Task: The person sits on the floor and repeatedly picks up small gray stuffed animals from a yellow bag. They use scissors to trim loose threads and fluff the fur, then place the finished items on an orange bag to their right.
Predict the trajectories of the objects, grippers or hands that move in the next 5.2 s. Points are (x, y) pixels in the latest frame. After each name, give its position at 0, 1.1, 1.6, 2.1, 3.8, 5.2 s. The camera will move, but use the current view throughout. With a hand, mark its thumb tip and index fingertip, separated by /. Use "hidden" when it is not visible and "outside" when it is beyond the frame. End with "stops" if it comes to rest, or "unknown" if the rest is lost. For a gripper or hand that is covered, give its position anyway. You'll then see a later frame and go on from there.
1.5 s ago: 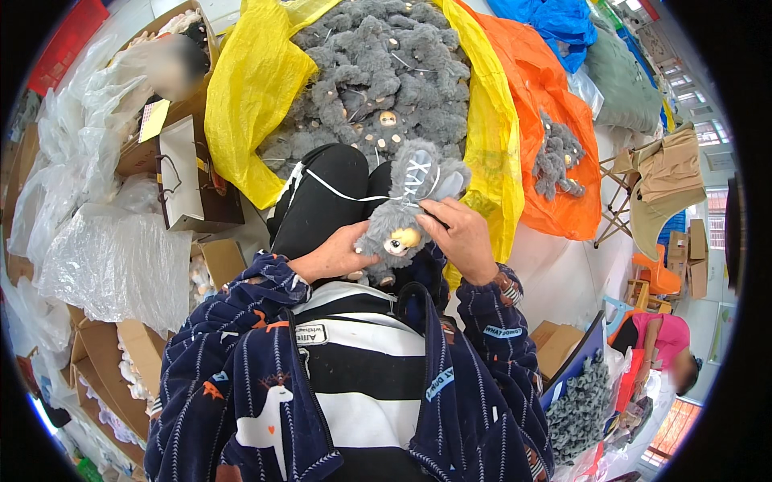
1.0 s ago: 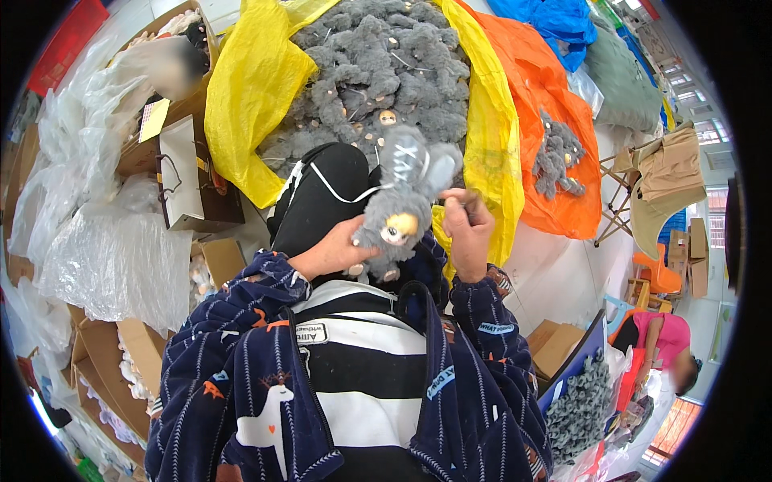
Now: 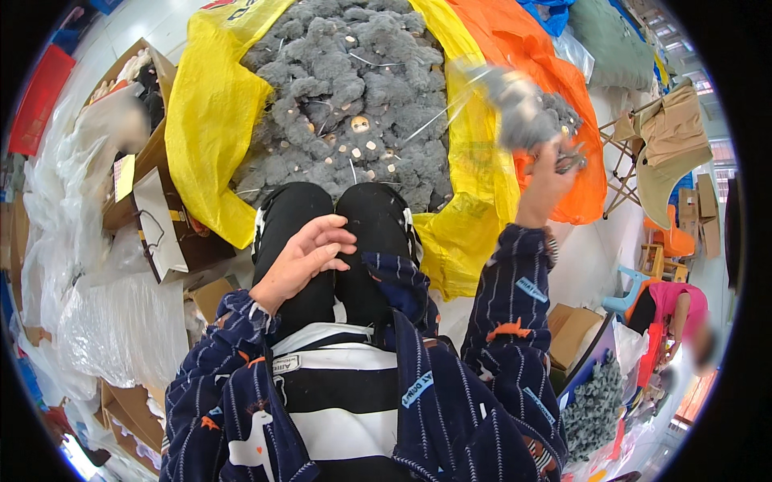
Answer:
gray plush bunny doll: (526, 111) (524, 72) stops
gray plush bunny doll: hidden (444, 150) (368, 263) (361, 264) (340, 263) (339, 263)
small metal thread scissors: hidden hidden (424, 257) hidden (345, 212) (332, 224)
left hand: (335, 247)/(343, 219) (332, 241)/(345, 222) (298, 283)/(304, 203) (358, 301)/(342, 248) (322, 219)/(319, 211) (303, 221)/(301, 219)
right hand: (549, 142)/(552, 138) (462, 180)/(459, 171) (401, 273)/(403, 274) (384, 251)/(385, 230) (350, 224)/(354, 203) (341, 233)/(342, 217)

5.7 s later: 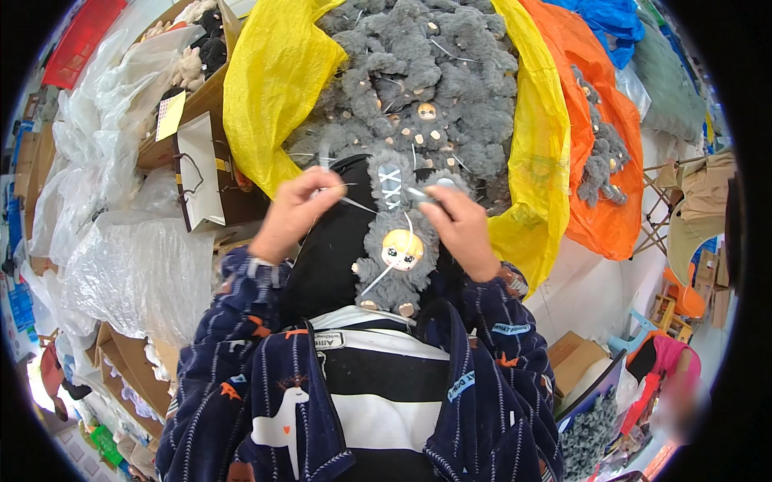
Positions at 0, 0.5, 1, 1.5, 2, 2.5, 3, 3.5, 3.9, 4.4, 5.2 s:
gray plush bunny doll: (401, 247) (406, 242) (422, 225) (423, 251) (386, 202) (383, 202) (628, 116) hidden hidden hidden hidden
gray plush bunny doll: hidden hidden hidden hidden hidden hidden hidden hidden hidden (429, 162) (426, 257)
small metal thread scissors: (420, 195) (435, 273) (446, 270) (462, 266) (483, 261) (464, 232) hidden hidden hidden (460, 154) (482, 216)
left hand: (338, 195)/(339, 195) (376, 280)/(384, 274) (418, 271)/(425, 249) (414, 299)/(424, 259) (396, 245)/(407, 219) (402, 263)/(411, 228) (396, 209)/(419, 193) (383, 199)/(412, 203) (376, 205)/(407, 209) (374, 202)/(407, 197) (396, 276)/(420, 250)
right hand: (422, 208)/(431, 199) (421, 285)/(429, 271) (434, 270)/(438, 262) (426, 281)/(453, 217) (451, 259)/(465, 233) (444, 239)/(439, 238) (542, 153)/(538, 152) (413, 202)/(419, 198) (407, 175)/(416, 157) (444, 155)/(444, 151) (458, 220)/(452, 211)

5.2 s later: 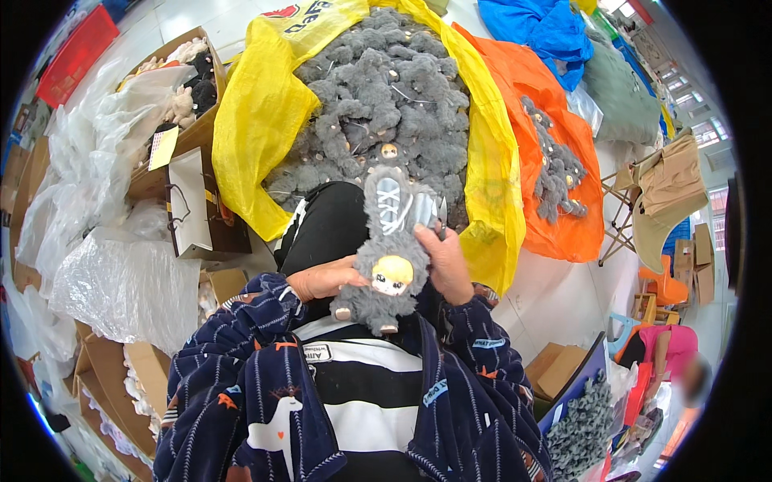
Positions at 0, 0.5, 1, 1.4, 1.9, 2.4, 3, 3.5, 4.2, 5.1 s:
gray plush bunny doll: (393, 263) (390, 245) (383, 237) (379, 222) (386, 233) (365, 232) (351, 220) (350, 205) (360, 233) hidden
small metal thread scissors: (438, 224) (440, 221) (423, 266) (405, 275) (377, 306) (412, 257) (383, 296) hidden hidden (412, 201)
left hand: (369, 277)/(388, 260) (379, 287)/(387, 266) (376, 278)/(372, 246) (376, 264)/(368, 236) (382, 260)/(387, 248) (370, 296)/(385, 279) (337, 230)/(342, 200) (371, 248)/(362, 216) (329, 207)/(348, 206) (349, 244)/(354, 237)
right hand: (417, 229)/(412, 223) (421, 212)/(424, 211) (411, 263)/(409, 256) (395, 275)/(404, 260) (392, 307)/(383, 285) (398, 268)/(399, 257) (378, 292)/(378, 278) (374, 272)/(392, 243) (390, 273)/(399, 246) (408, 205)/(415, 201)

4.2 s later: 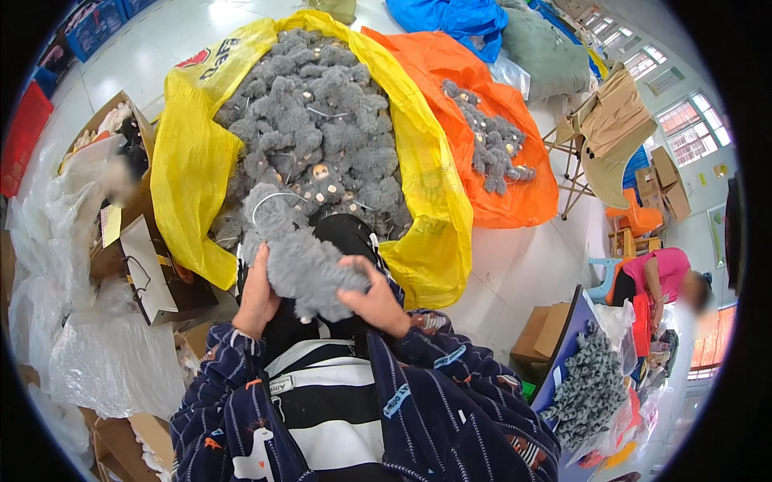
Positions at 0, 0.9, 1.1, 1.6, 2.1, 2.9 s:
gray plush bunny doll: hidden (339, 224) (338, 225) (328, 197) (338, 266) (344, 260)
small metal thread scissors: hidden (355, 214) (356, 215) (381, 236) (379, 241) (322, 292)
left hand: (267, 246)/(285, 239) (294, 276)/(296, 269) (299, 274)/(299, 266) (303, 252)/(305, 239) (336, 310)/(338, 286) (335, 300)/(328, 273)
right hand: (339, 294)/(340, 265) (352, 219)/(358, 213) (352, 219)/(358, 215) (365, 244)/(365, 229) (353, 247)/(356, 244) (337, 285)/(325, 271)

